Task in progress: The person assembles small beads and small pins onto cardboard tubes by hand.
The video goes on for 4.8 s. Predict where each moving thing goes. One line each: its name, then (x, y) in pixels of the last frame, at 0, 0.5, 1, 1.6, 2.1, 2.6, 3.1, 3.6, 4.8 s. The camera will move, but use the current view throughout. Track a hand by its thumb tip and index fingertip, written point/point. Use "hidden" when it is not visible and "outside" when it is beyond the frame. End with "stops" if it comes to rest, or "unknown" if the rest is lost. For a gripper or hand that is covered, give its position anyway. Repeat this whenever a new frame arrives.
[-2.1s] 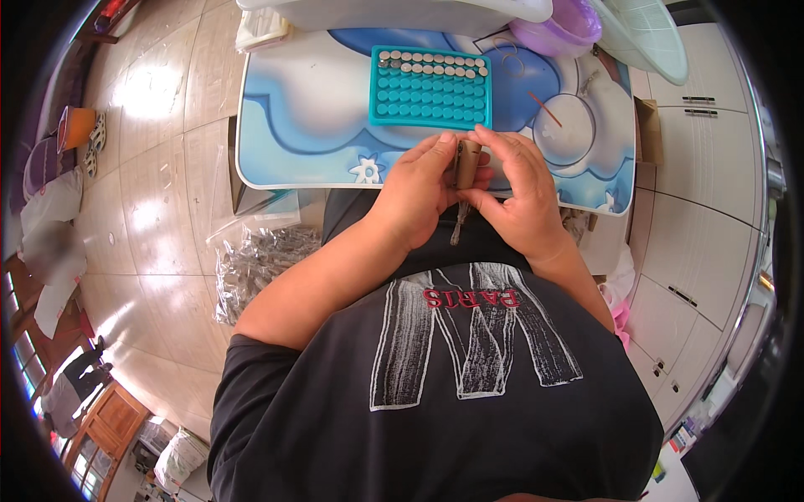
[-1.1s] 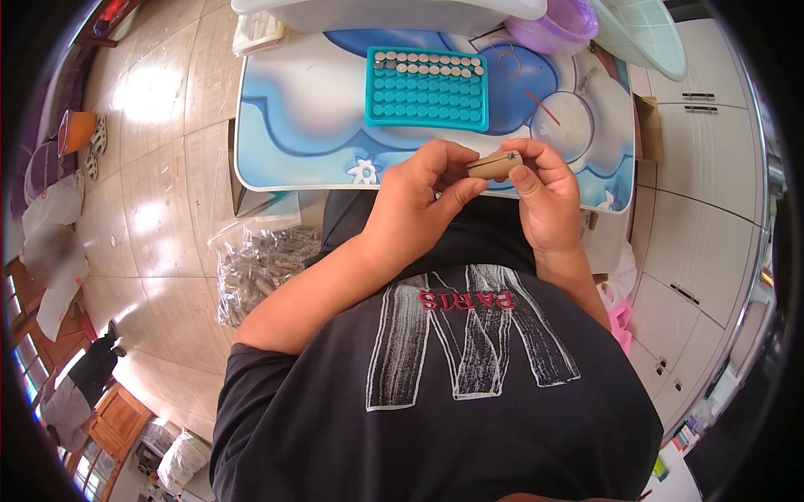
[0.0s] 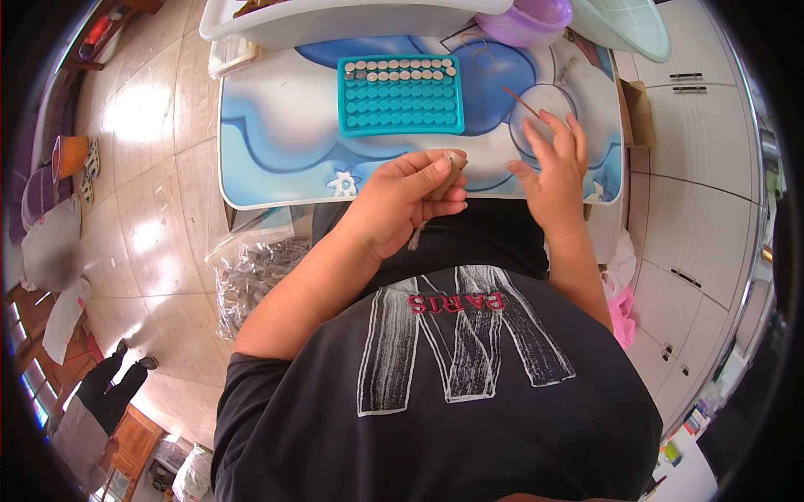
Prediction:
brown cork-shaped tube with light string: (446, 173) (438, 171) (434, 172) (437, 171) (437, 171) (439, 170) (452, 190) (648, 228) hidden
thin metal pin: hidden (531, 145) (465, 158) (450, 159) (449, 156) (452, 159) hidden hidden hidden
left hand: (443, 159)/(462, 158) (427, 148)/(451, 151) (421, 150)/(447, 154) (422, 148)/(451, 154) (423, 147)/(452, 152) (422, 145)/(449, 155) (443, 159)/(470, 173) (434, 158)/(462, 164) outside
right hand: (505, 160)/(533, 121) (536, 136)/(535, 128) (473, 160)/(477, 154) (456, 166)/(457, 157) (457, 163)/(464, 155) (456, 162)/(464, 153) (473, 171)/(477, 156) (663, 221)/(656, 220) (526, 144)/(524, 136)

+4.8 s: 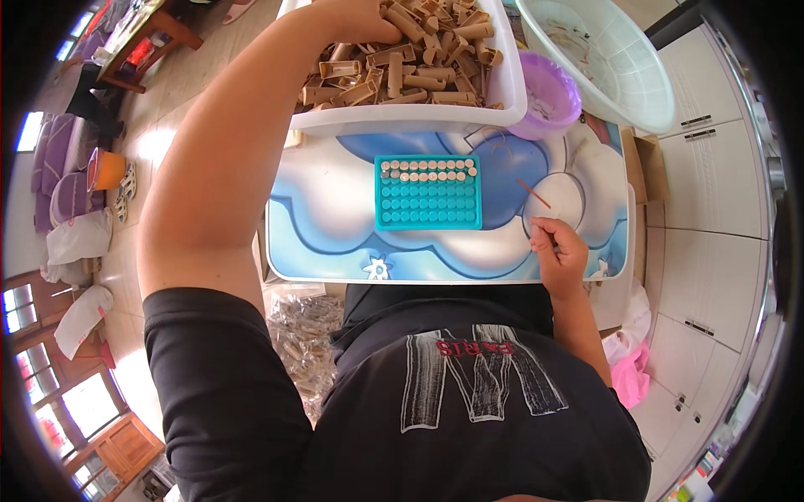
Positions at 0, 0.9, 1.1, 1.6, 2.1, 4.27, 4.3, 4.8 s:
teal battery tray: (427, 192) (427, 192) (427, 192) (427, 192) (427, 192) (443, 201) (447, 202) (455, 203)
handful of brown tube halves: hidden hidden (329, 5) (266, 8) (283, 197) (338, 187) stops
left hand: (393, 38)/(386, 15) (383, 15)/(382, 4) outside outside (269, 182)/(267, 166) (349, 206)/(363, 184) (345, 203)/(359, 184) (473, 45)/(484, 28)
right hand: (536, 229)/(535, 222) (533, 228)/(532, 221) (534, 229)/(533, 221) (537, 225)/(535, 219) (535, 222)/(535, 216) (485, 239)/(495, 233) (488, 241)/(497, 236) (493, 246)/(501, 235)

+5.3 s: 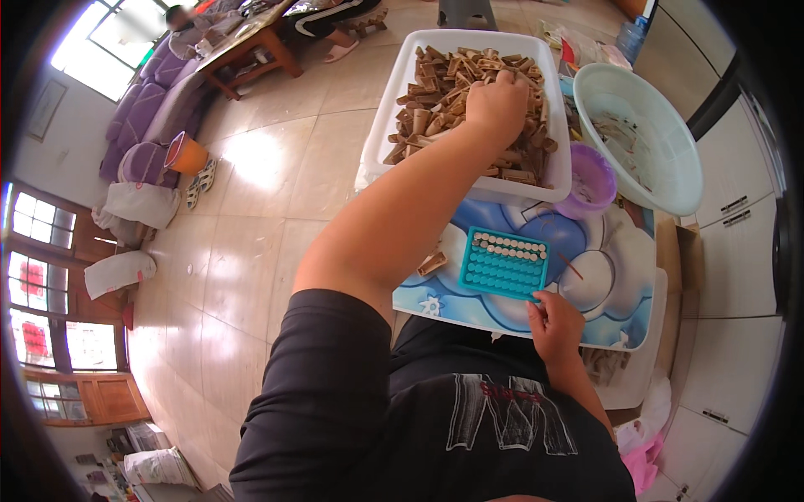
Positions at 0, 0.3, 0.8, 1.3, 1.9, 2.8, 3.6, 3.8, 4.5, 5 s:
brown tube half: hidden (489, 42) (426, 200) (391, 224) hidden hidden hidden hidden hidden hidden
wire light string with small circuit board: (615, 233) (615, 233) (615, 233) (615, 233) (623, 237) (530, 334) (504, 338) (512, 338) (491, 355) (492, 358)
left hand: (513, 104)/(515, 95) (491, 58)/(486, 62) (406, 212)/(408, 205) (408, 223)/(406, 213) (466, 300)/(478, 291) (527, 288)/(536, 288) (507, 287)/(514, 294) (505, 284)/(514, 289) (503, 305)/(507, 314) (516, 321)/(519, 319)
right hand: (530, 307)/(537, 299) (533, 302)/(539, 296) (534, 304)/(541, 298) (576, 291)/(582, 287) (619, 252)/(625, 239) (561, 328)/(556, 331) (519, 361)/(521, 355) (534, 339)/(529, 324) (511, 358)/(514, 346) (520, 325)/(527, 315)

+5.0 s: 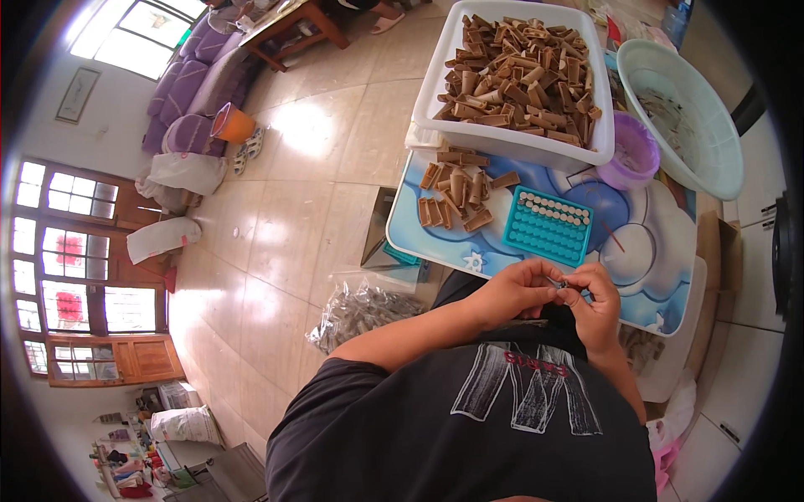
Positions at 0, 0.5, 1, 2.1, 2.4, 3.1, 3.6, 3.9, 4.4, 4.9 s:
wire light string with small circuit board: (530, 321) (527, 329) (525, 330) (529, 323) (533, 319) (530, 331) (522, 315) (517, 319) (520, 318) (522, 306)
brown tube half: (430, 176) (430, 176) (430, 176) (430, 176) (430, 176) (415, 166) (527, 231) (533, 253) (545, 263) (543, 262)
left hand: (557, 286)/(559, 285) (552, 283)/(551, 289) (547, 282)/(549, 288) (530, 270)/(538, 277) (427, 193)/(428, 193) (422, 169)/(418, 162) (527, 221)/(535, 205) (540, 241)/(548, 227) (538, 244)/(552, 235) (539, 246)/(552, 241)
right hand: (561, 290)/(568, 281) (558, 290)/(563, 285) (561, 288)/(567, 283) (579, 279)/(583, 282) (582, 274)/(581, 278) (563, 273)/(566, 277) (555, 264)/(561, 262) (546, 271)/(552, 268) (559, 266)/(561, 267) (557, 257)/(562, 256)

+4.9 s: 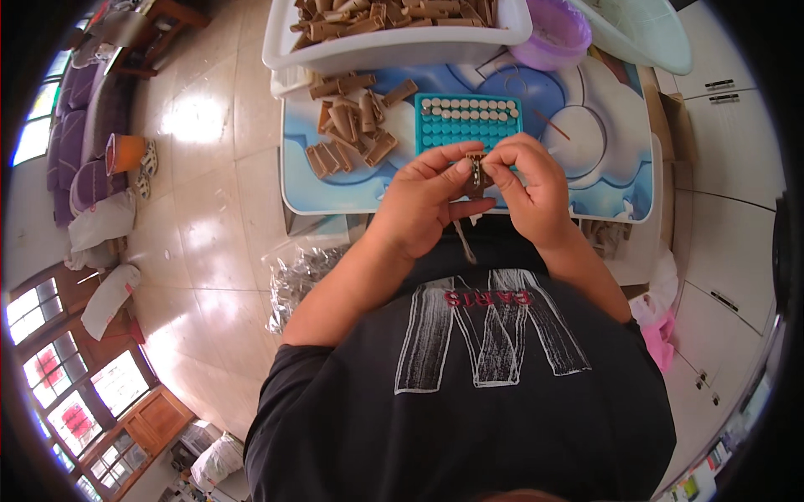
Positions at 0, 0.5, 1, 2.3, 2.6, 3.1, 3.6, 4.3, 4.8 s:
wire light string with small circuit board: (464, 241) (454, 253) (452, 254) (465, 228) (452, 218) (465, 218) (473, 216) (466, 219) (467, 220)
brown tube half: (475, 176) (470, 180) (471, 179) (456, 165) (443, 153) (450, 154) (453, 161) (454, 175) (452, 174)
left hand: (465, 159)/(478, 148) (454, 160)/(476, 151) (455, 163)/(477, 153) (446, 153)/(449, 148) (424, 148)/(430, 141) (430, 148)/(434, 142) (438, 150)/(441, 143) (445, 163)/(451, 157) (442, 159)/(452, 153)
right hand: (490, 166)/(496, 164) (483, 166)/(490, 163) (486, 171)/(491, 167) (469, 197)/(494, 166) (456, 224)/(475, 174) (466, 202)/(476, 175) (490, 188)/(488, 179) (469, 205)/(466, 180) (473, 182)/(470, 168)

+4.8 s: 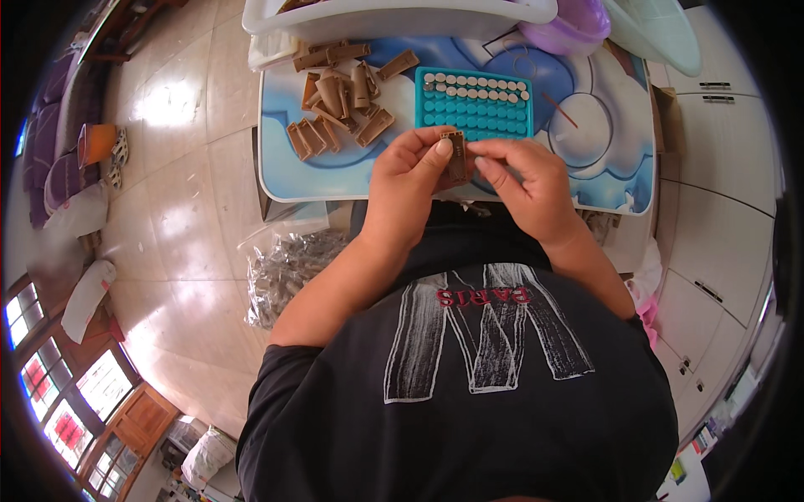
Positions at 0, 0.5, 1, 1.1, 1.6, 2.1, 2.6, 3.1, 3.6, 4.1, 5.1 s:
wire light string with small circuit board: (470, 208) (471, 212) (474, 205) (473, 207) (467, 208) (468, 207) (465, 209) (468, 209) (467, 209) (468, 209) (464, 230)
brown tube half: (455, 157) (466, 163) (469, 161) (470, 161) (468, 159) (469, 158) (470, 162) (471, 159) (471, 161) (469, 163) (451, 173)
silver button battery: (525, 97) (514, 97) (474, 143) (474, 145) (472, 148) (473, 144) (474, 144) (474, 144) hidden hidden hidden
silver button battery: hidden hidden (502, 96) (502, 96) (502, 96) (518, 101) (472, 148) (474, 149) hidden hidden hidden
silver button battery: hidden hidden (492, 92) (492, 92) (492, 92) (492, 92) (492, 92) (500, 94) (474, 139) (468, 144) hidden
left hand: (444, 140)/(454, 133) (455, 143)/(469, 138) (460, 142)/(474, 136) (460, 142)/(474, 137) (460, 142)/(471, 136) (461, 138)/(472, 134) (462, 143)/(473, 137) (464, 141)/(475, 135) (466, 143)/(477, 138) (462, 146)/(474, 140) (464, 178)/(469, 175)
right hand: (479, 167)/(476, 151) (517, 104)/(519, 95) (483, 150)/(492, 140) (485, 151)/(493, 143) (534, 98)/(538, 89) (523, 106)/(530, 102) (481, 149)/(491, 144) (512, 100)/(514, 91) (487, 146)/(497, 138) (482, 147)/(492, 143) (372, 144)/(378, 102)

